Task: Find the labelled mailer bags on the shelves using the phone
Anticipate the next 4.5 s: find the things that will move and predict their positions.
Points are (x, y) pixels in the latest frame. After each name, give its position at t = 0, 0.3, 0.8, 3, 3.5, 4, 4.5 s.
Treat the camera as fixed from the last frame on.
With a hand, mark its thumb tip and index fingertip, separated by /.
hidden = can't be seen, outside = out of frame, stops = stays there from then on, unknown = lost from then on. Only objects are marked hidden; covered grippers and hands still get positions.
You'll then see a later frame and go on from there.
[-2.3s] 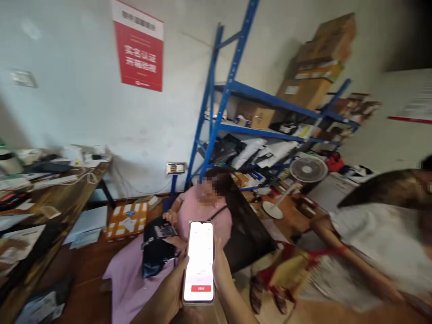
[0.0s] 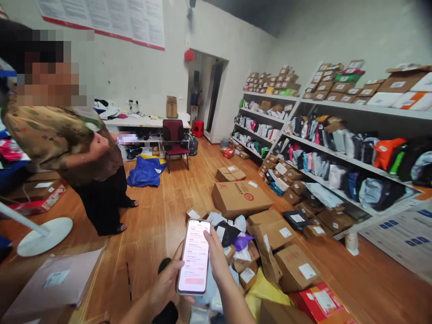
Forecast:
smartphone: (195, 257) (183, 199) (168, 163) hidden (169, 125) (173, 126) (175, 126)
left hand: (185, 258)/(186, 236) (176, 199)/(181, 193) (163, 161)/(167, 163) (161, 121)/(158, 126) (170, 123)/(165, 129) unknown
right hand: (205, 228)/(199, 225) (192, 179)/(189, 184) (174, 152)/(172, 152) unknown

